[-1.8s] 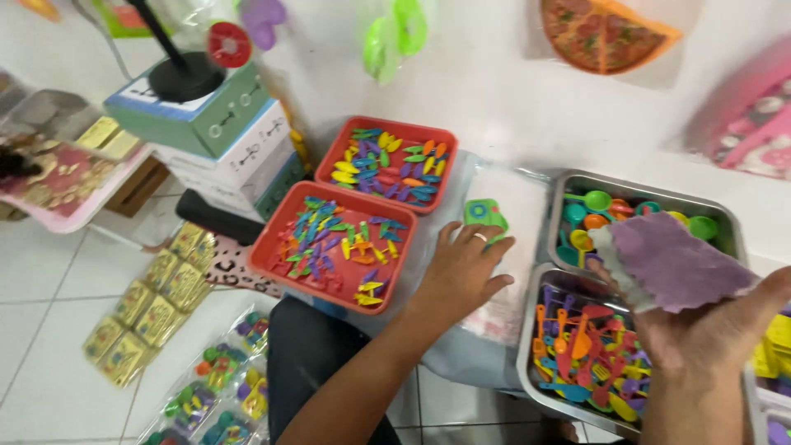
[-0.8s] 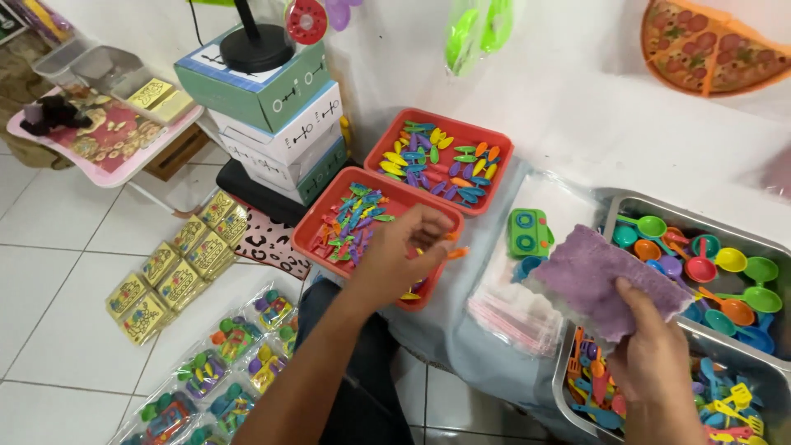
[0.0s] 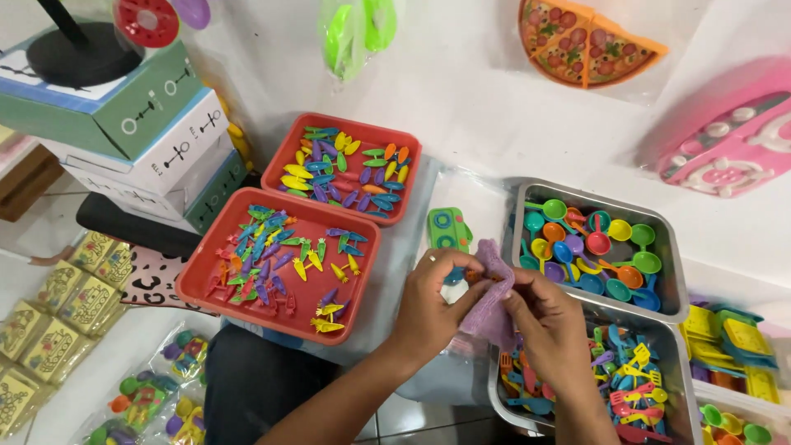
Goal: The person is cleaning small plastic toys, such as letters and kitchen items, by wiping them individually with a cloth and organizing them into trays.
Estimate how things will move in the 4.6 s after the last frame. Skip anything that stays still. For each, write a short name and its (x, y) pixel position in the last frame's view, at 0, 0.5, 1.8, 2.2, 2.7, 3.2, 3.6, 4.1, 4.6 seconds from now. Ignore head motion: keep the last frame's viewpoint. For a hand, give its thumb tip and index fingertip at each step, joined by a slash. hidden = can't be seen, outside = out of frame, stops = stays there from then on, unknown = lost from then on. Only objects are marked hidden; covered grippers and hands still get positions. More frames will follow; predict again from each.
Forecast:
purple cleaning cloth: (491, 300) (480, 307) (498, 315) (501, 309) (489, 314) (490, 322) (499, 324) (576, 286) (515, 297)
small orange toy vegetable pair: hidden hidden (479, 285) (480, 279) (481, 271) (486, 293) (482, 283) (471, 261) hidden
left hand: (489, 290)/(480, 271) (468, 292)/(473, 276) (477, 304)/(480, 283) (477, 301)/(479, 289) (475, 293)/(478, 282) (481, 302)/(468, 272) (481, 299)/(481, 288) (465, 272)/(462, 268) (492, 297)/(480, 236)
right hand: (505, 299)/(497, 279) (498, 305)/(488, 287) (504, 305)/(510, 280) (513, 297)/(513, 273) (499, 300)/(497, 276) (504, 311)/(484, 296) (507, 305)/(508, 289) (607, 270)/(584, 257) (531, 303)/(521, 283)

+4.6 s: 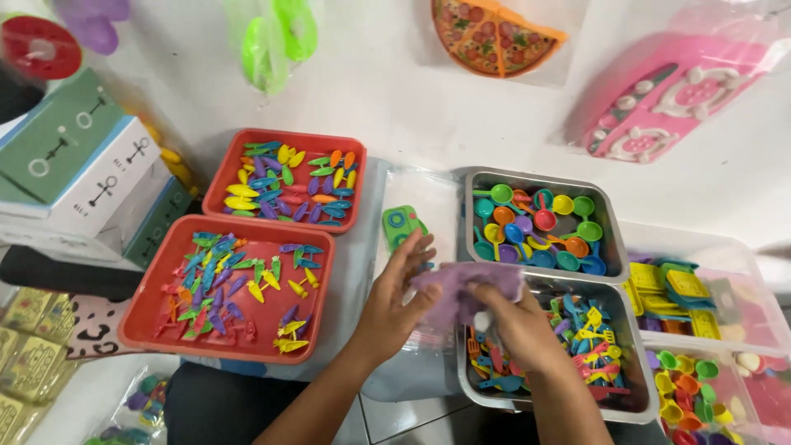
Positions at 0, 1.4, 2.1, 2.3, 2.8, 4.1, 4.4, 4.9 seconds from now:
purple cleaning cloth: (465, 289) (383, 245) (355, 236) (357, 235) (396, 244) (446, 284) (440, 289) (436, 299)
teal toy frying pan: hidden (563, 232) (581, 230) (581, 234) (583, 247) (470, 270) (451, 280) (444, 281)
left hand: (437, 293)/(424, 235) (388, 242)/(382, 238) (352, 242)/(358, 230) (354, 242)/(361, 232) (394, 260)/(405, 260) (426, 317)/(440, 311) (440, 298)/(446, 290) (434, 317)/(441, 302)
right hand: (481, 293)/(472, 275) (536, 241)/(540, 236) (588, 240)/(591, 235) (574, 268)/(584, 266) (581, 248)/(576, 258) (480, 298)/(480, 286) (462, 314)/(460, 302) (465, 333)/(466, 332)

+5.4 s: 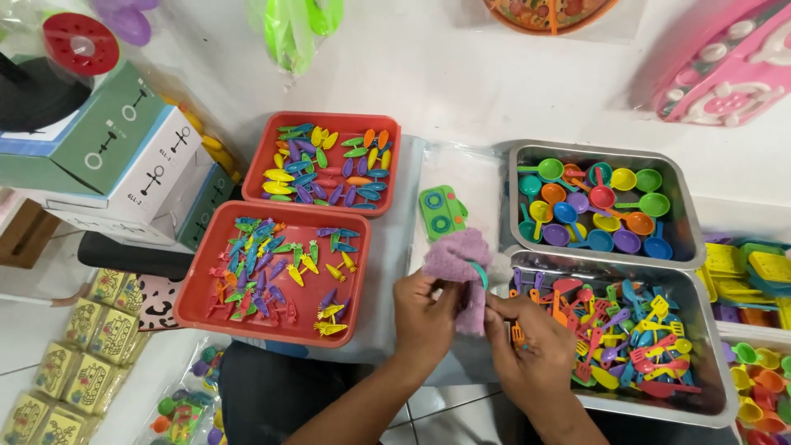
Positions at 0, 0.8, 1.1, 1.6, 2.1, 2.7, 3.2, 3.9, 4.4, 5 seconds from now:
purple cleaning cloth: (460, 274) (476, 289) (468, 304) (480, 314) (471, 281) (475, 280) (503, 340) (389, 242) (408, 242) (384, 230)
teal toy frying pan: (478, 273) (487, 297) hidden hidden hidden (480, 267) (542, 318) (473, 219) (480, 207) (480, 207)
left hand: (464, 281)/(469, 281) (457, 292)/(463, 267) (459, 303)/(454, 287) (463, 314)/(479, 290) (470, 280)/(468, 279) (477, 281)/(485, 291) (500, 341)/(487, 340) (353, 232)/(385, 219) (387, 216)/(402, 225) (374, 213)/(387, 222)
right hand: (492, 315)/(491, 302) (495, 310)/(490, 310) (497, 318)/(492, 317) (508, 315)/(501, 315) (507, 313)/(495, 296) (510, 311)/(519, 292) (528, 329)/(530, 299) (477, 216)/(483, 207) (564, 267)/(572, 255) (566, 336)/(579, 296)

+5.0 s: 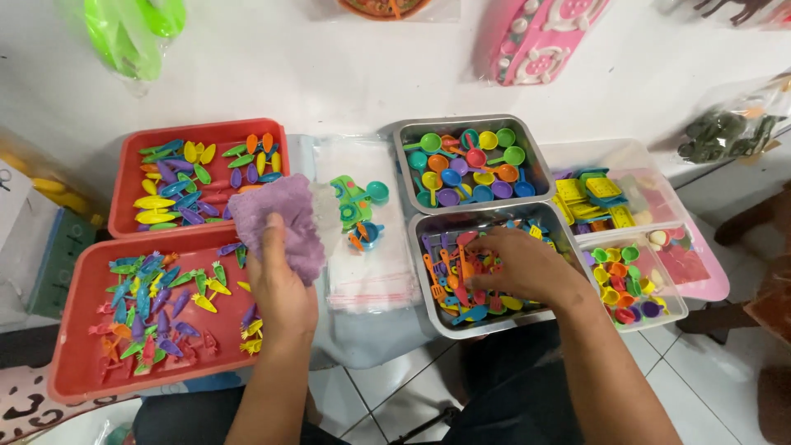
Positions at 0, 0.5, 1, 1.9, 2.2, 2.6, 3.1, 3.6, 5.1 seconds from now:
purple cleaning cloth: (284, 225) (303, 224) (362, 240) (385, 255) (397, 271) (401, 267) (396, 273) (392, 277) (386, 249)
red toy cutlery set: (476, 262) (501, 255) (402, 245) (408, 258) (412, 258) hidden hidden hidden (430, 240)
left hand: (270, 210)/(286, 217) (305, 211)/(310, 222) (387, 254)/(378, 270) (368, 256)/(382, 276) (387, 271)/(399, 263) (392, 265)/(393, 269) (392, 267)/(389, 268) (391, 273)/(400, 249) (362, 260)/(380, 235)
right hand: (468, 285)/(470, 250) (510, 257)/(501, 218) (403, 249)/(401, 216) (416, 245)/(412, 234) (417, 245)/(413, 235) (411, 249)/(406, 239) (412, 246)/(406, 258) (407, 254)/(394, 230) (447, 217)/(444, 208)

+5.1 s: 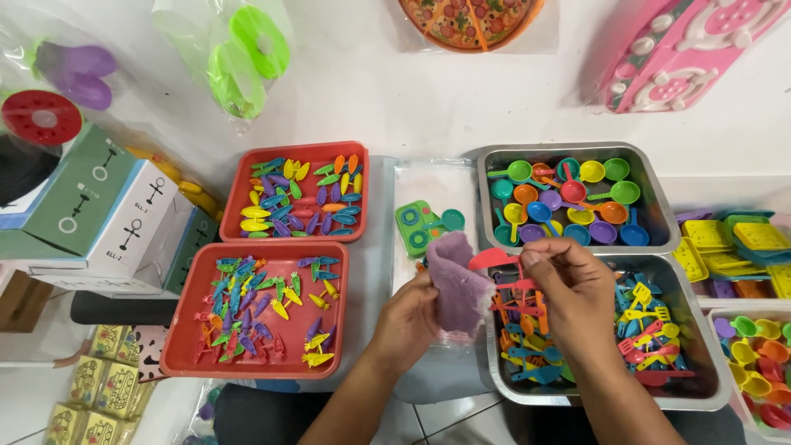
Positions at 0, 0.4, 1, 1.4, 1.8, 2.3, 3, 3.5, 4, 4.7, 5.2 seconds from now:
purple cleaning cloth: (457, 284) (449, 285) (452, 300) (455, 299) (452, 299) (463, 301) (450, 304) (449, 301) (445, 296) (439, 290) (444, 297)
red toy cutlery set: (507, 282) (492, 294) (494, 279) (478, 280) (474, 279) (480, 271) (471, 282) (469, 278) (474, 273) (488, 269) (507, 263)
left hand: (430, 293)/(453, 268) (401, 269)/(462, 269) (421, 299)/(441, 293) (455, 292)/(460, 282) (452, 300)/(457, 284) (427, 293)/(450, 293) (447, 303)/(452, 291) (441, 299)/(450, 290) (444, 290)/(449, 283) (423, 279)/(443, 260) (392, 271)/(442, 269)
right hand: (530, 259)/(527, 249) (508, 274)/(508, 264) (513, 259)/(512, 248) (491, 281)/(493, 249) (486, 285)/(483, 277) (494, 276)/(490, 268) (480, 293)/(477, 287) (483, 292)/(481, 282) (489, 292)/(487, 274) (484, 317)/(481, 262) (494, 300)/(499, 270)

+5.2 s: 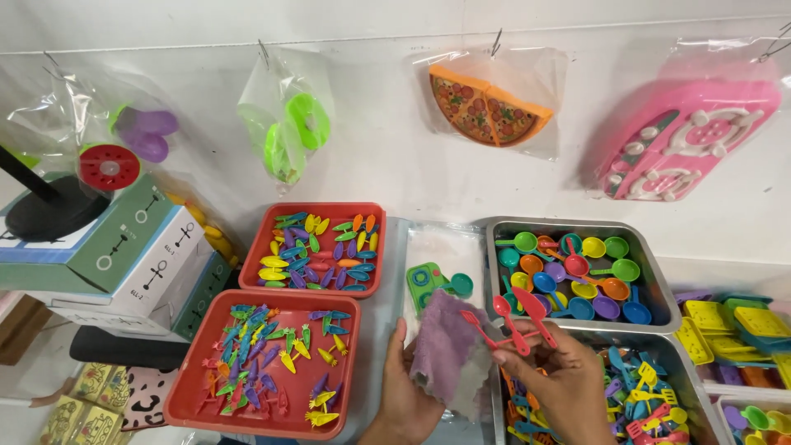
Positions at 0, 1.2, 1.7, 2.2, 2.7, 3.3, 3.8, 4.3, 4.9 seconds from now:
purple cleaning cloth: (450, 352) hidden hidden (471, 337) (453, 352) (469, 365) (461, 351) (471, 364) (467, 372)
red toy cutlery set: (512, 324) (502, 357) (497, 339) (491, 328) (514, 338) (500, 339) (499, 341) (481, 325) (481, 336)
right hand: (499, 359)/(504, 330) (499, 365)/(498, 348) (507, 343)/(503, 328) (498, 342)/(495, 341) (525, 333)/(530, 310) (511, 330)/(517, 308) (511, 331)/(519, 309) (495, 340)/(497, 296) (498, 357)/(499, 306)

